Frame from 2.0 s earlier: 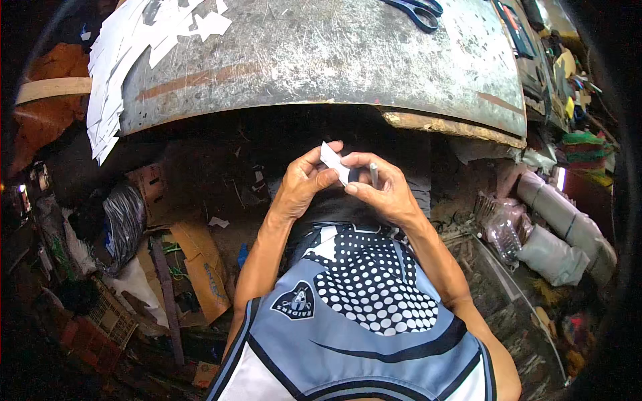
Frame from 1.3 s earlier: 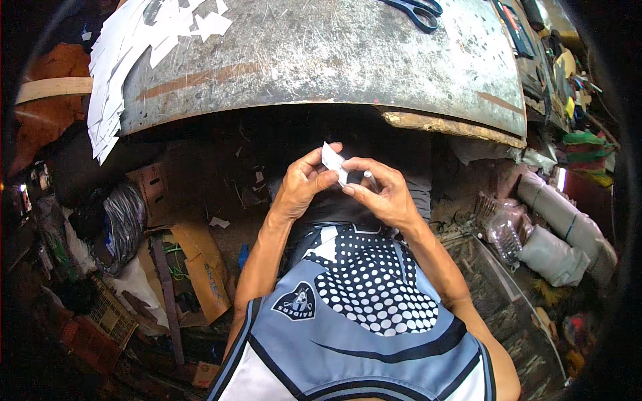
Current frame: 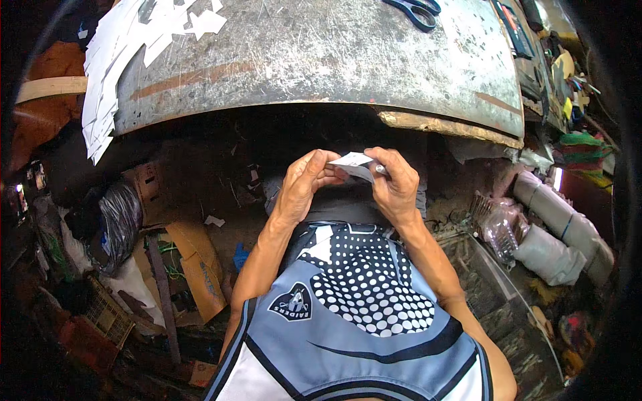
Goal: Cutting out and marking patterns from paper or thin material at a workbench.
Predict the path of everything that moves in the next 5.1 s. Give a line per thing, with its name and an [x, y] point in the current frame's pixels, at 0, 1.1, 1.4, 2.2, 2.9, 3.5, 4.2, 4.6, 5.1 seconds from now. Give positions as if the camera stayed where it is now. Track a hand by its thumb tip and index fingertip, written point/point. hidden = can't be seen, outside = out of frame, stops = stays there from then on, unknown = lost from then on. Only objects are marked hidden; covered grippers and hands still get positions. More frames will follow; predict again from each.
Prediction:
small white paper pattern piece: [353, 164] [346, 163] [346, 163] [345, 162] [342, 177] [344, 178] [343, 179] [345, 176] [346, 172]
silver pen: [380, 169] [379, 157] [377, 157] [379, 158] [389, 176] [372, 177] [367, 172] [366, 170] [371, 166]
left hand: [321, 152]/[340, 165] [332, 154]/[342, 163] [332, 154]/[341, 166] [328, 164]/[333, 163] [333, 166]/[338, 164] [339, 169]/[346, 163] [340, 165]/[345, 157] [343, 162]/[347, 153] [344, 162]/[349, 153]
right hand: [372, 166]/[369, 151] [364, 161]/[356, 166] [359, 162]/[354, 168] [361, 161]/[356, 167] [361, 170]/[369, 163] [356, 174]/[358, 159] [352, 169]/[353, 158] [354, 165]/[355, 155] [355, 163]/[358, 149]

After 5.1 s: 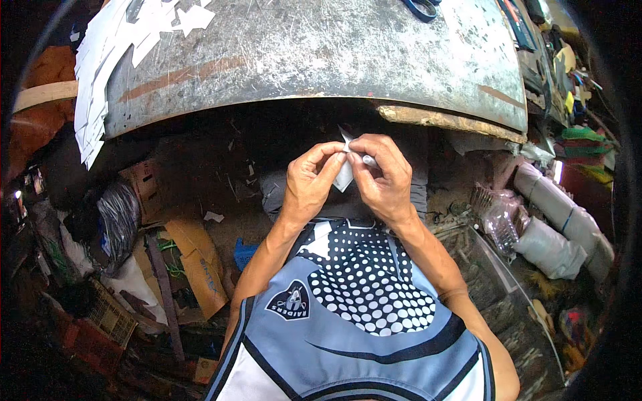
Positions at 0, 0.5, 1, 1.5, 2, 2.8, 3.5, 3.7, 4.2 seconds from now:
small white paper pattern piece: [344, 168] [351, 161] [350, 163] [346, 169] [350, 168] [343, 184] [349, 180] stops
silver pen: [369, 161] [367, 164] [373, 164] [376, 164] [386, 159] [372, 163] [377, 157] stops
left hand: [342, 157]/[346, 148] [346, 157]/[351, 150] [346, 154]/[350, 148] [346, 151]/[352, 145] [348, 152]/[354, 146] [336, 171]/[336, 161] [345, 170]/[343, 155] [345, 168]/[344, 154] [343, 163]/[344, 155]
right hand: [353, 158]/[356, 144] [355, 159]/[359, 148] [357, 160]/[362, 148] [356, 160]/[358, 150] [361, 158]/[362, 142] [355, 177]/[351, 174] [355, 164]/[351, 159] stops

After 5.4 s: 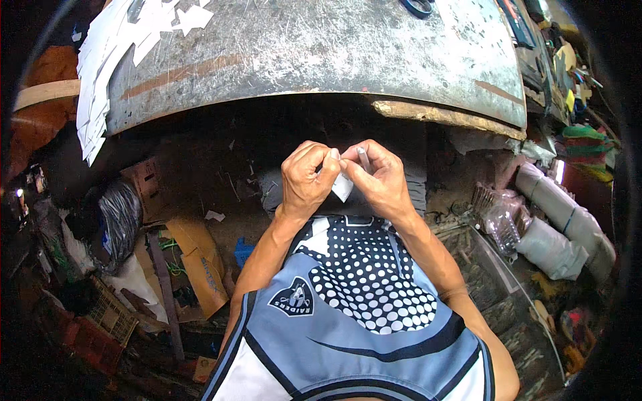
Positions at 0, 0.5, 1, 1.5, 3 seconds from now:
small white paper pattern piece: [342, 184] [342, 180] [325, 161] [338, 150] [331, 158]
silver pen: [364, 159] [366, 157] [371, 156] [372, 144] [363, 160]
left hand: [336, 154]/[336, 157] [335, 156]/[336, 153] [314, 138]/[320, 138] [331, 151]/[332, 138] [321, 151]/[323, 141]
right hand: [343, 163]/[345, 161] [342, 160]/[344, 160] [351, 159]/[349, 154] [351, 145]/[348, 151] [345, 158]/[343, 151]

